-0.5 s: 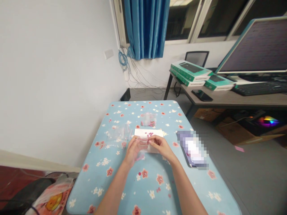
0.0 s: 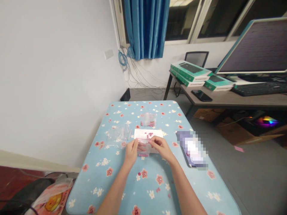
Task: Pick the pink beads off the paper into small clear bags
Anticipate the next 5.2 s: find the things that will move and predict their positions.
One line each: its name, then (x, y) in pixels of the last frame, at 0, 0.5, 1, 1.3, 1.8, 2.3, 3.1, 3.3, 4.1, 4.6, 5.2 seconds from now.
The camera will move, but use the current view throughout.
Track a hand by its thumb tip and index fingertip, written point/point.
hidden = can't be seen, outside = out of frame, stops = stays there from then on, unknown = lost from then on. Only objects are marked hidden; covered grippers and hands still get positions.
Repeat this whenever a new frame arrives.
small clear zip bag: (143, 148) (144, 149) (144, 157) (146, 154) (142, 133) (145, 121) stops
small clear zip bag: hidden hidden hidden hidden hidden hidden hidden (121, 132) (122, 133) (140, 141) (140, 143)
left hand: (138, 138)/(143, 145) (140, 141)/(143, 149) (146, 145)/(148, 153) (145, 142)/(148, 153) (132, 137)/(133, 133) (135, 137)/(133, 134) (132, 138)/(131, 134) (125, 137)/(122, 126) (125, 139)/(123, 130) (147, 148)/(143, 136) (146, 147)/(142, 137)
right hand: (149, 141)/(152, 146) (146, 143)/(149, 148) (145, 147)/(147, 152) (147, 145)/(151, 152) (148, 130)/(148, 133) (151, 114)/(152, 112) (159, 138)/(157, 137) (158, 138)/(156, 138) (158, 138)/(157, 138) (153, 138)/(152, 137) (153, 139)/(152, 139)

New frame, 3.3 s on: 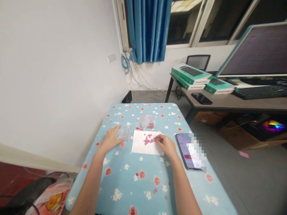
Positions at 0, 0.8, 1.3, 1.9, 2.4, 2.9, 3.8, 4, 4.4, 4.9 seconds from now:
small clear zip bag: (121, 133) (122, 134) (139, 143) stops
left hand: (124, 138)/(122, 127) (125, 140)/(122, 131) (145, 149)/(142, 138) stops
right hand: (157, 140)/(156, 139) (157, 139)/(156, 140) (151, 139)/(151, 139) (152, 141)/(151, 140) (158, 141)/(157, 140) (156, 141)/(156, 142) (156, 141)/(155, 140) (156, 141)/(156, 141) (155, 140)/(155, 141) (151, 139)/(151, 140)

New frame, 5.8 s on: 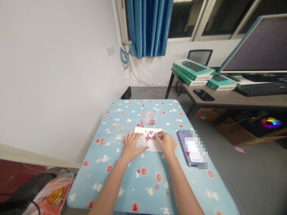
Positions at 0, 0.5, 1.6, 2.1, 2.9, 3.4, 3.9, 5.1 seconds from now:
right hand: (157, 135)/(157, 135) (155, 135)/(155, 136) (154, 137)/(153, 136) (155, 139)/(156, 139) (155, 140)/(156, 141) (151, 140)/(151, 141) stops

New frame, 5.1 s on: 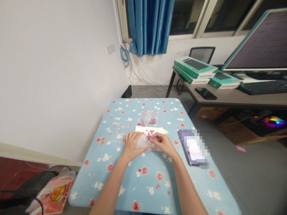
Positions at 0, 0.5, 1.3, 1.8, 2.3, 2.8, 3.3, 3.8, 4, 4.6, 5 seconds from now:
left hand: (149, 148)/(144, 134) (149, 148)/(144, 134) (148, 147)/(144, 134) (148, 148)/(145, 134) (148, 148)/(144, 134) (148, 147)/(144, 134) (148, 147)/(144, 134) (148, 147)/(144, 134) (148, 147)/(144, 134) (148, 147)/(143, 134) (133, 132)/(141, 131)
right hand: (151, 139)/(151, 140) (148, 141)/(148, 141) (156, 136)/(155, 136) (156, 137)/(155, 136) (150, 139)/(149, 139) (152, 137)/(152, 136) (158, 134)/(157, 132) (157, 133)/(156, 132) (154, 134)/(153, 134) (149, 139)/(148, 138) (150, 136)/(149, 135)

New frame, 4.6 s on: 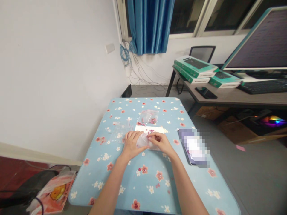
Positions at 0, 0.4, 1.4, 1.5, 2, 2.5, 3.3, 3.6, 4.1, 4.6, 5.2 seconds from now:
small clear zip bag: (142, 140) (139, 142) (147, 152) (147, 152) (146, 153) (151, 150) (149, 151) (145, 153) (143, 151) (144, 118) (144, 119)
left hand: (148, 146)/(143, 133) (133, 131)/(141, 130) (146, 141)/(144, 137) (147, 141)/(143, 138) (146, 143)/(142, 138) (144, 141)/(141, 135) (145, 143)/(140, 137) (145, 143)/(139, 140) (144, 141)/(138, 136) (134, 132)/(133, 132) (136, 133)/(135, 132)
right hand: (149, 138)/(148, 137) (150, 136)/(149, 134) (149, 140)/(151, 143) (148, 141)/(151, 145) (148, 143)/(151, 146) (154, 140)/(156, 142) (149, 142)/(153, 145) (148, 143)/(151, 147) (146, 146)/(147, 149) (146, 114)/(147, 117) (147, 116)/(148, 116)

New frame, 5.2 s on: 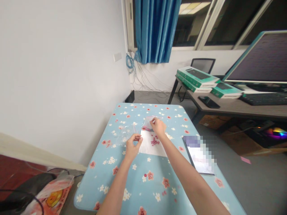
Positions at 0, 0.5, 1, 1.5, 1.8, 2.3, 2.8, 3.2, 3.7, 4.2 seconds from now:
small clear zip bag: hidden hidden hidden (130, 131) (132, 132) (147, 143) stops
left hand: (142, 138)/(141, 137) (141, 138)/(141, 137) (138, 136)/(138, 131) (136, 133)/(134, 122) (139, 134)/(137, 121) (153, 151)/(150, 135) stops
right hand: (152, 122)/(152, 122) (158, 124)/(159, 123) (168, 136)/(167, 135) (165, 139)/(163, 138) (164, 141)/(162, 138) (162, 144)/(158, 142) (159, 142)/(158, 141) (152, 145)/(150, 145) (161, 144)/(159, 142) (159, 144)/(158, 144)

